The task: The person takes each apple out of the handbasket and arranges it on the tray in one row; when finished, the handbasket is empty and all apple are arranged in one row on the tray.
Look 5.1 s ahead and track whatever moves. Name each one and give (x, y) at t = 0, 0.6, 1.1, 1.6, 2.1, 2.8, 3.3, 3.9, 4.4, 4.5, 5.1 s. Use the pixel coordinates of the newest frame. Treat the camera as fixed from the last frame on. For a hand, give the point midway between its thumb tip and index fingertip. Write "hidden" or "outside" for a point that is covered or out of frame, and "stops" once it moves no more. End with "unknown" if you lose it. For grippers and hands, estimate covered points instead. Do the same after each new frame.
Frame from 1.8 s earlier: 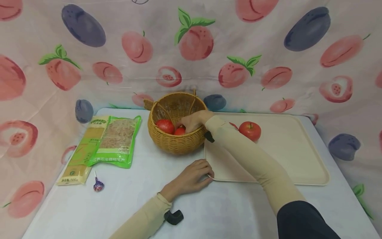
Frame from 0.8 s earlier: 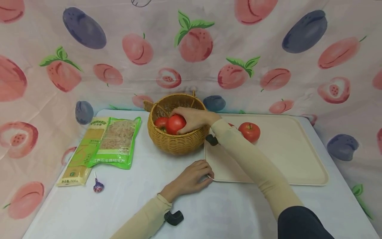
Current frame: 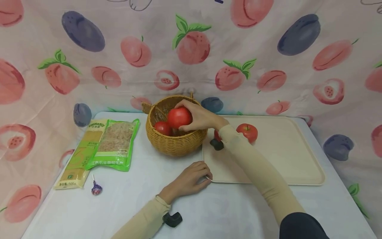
red apple: (180, 118) (184, 116) (189, 113) (196, 109) (204, 107) (211, 109) (217, 112) (224, 119) (231, 123) (233, 122) (240, 123)
right hand: (179, 118) (185, 117) (190, 114) (195, 108) (204, 106) (210, 107) (218, 110) (224, 116) (232, 121) (235, 121) (241, 121)

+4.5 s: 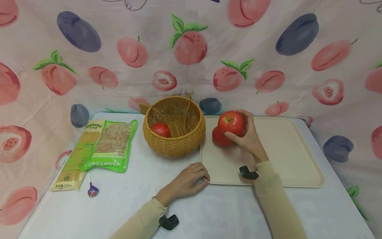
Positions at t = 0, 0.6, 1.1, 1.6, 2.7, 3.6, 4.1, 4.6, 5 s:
red apple: (231, 123) (239, 124) (243, 126) (251, 124) (269, 126) (267, 134) stops
right hand: (232, 122) (238, 122) (243, 121) (251, 120) (269, 121) (269, 128) (270, 130) (269, 123) (259, 122)

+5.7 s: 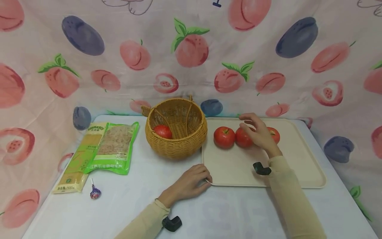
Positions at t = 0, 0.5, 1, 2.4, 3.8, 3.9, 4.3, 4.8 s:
right hand: (240, 121) (220, 120) (205, 119) (174, 129) (164, 133) (164, 132) (166, 131) (168, 130)

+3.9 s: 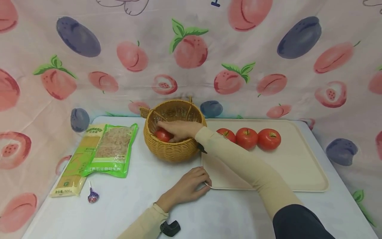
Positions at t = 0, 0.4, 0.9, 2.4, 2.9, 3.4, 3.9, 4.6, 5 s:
red apple: (163, 135) (166, 134) (167, 133) (167, 121) (174, 116) (183, 115) (188, 115) (201, 114) (209, 115)
right hand: (163, 135) (164, 133) (166, 132) (165, 120) (171, 115) (179, 113) (185, 112) (199, 111) (207, 112)

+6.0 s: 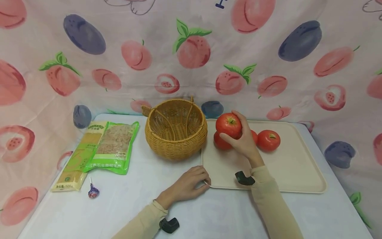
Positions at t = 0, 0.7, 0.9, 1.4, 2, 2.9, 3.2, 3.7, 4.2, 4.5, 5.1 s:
red apple: (229, 126) (239, 130) (241, 130) (250, 131) (263, 130) (275, 129) (278, 130) (283, 131) (289, 133) (293, 135) (294, 139)
right hand: (227, 122) (238, 126) (240, 126) (249, 126) (262, 125) (276, 125) (278, 126) (283, 126) (291, 128) (293, 129) (295, 133)

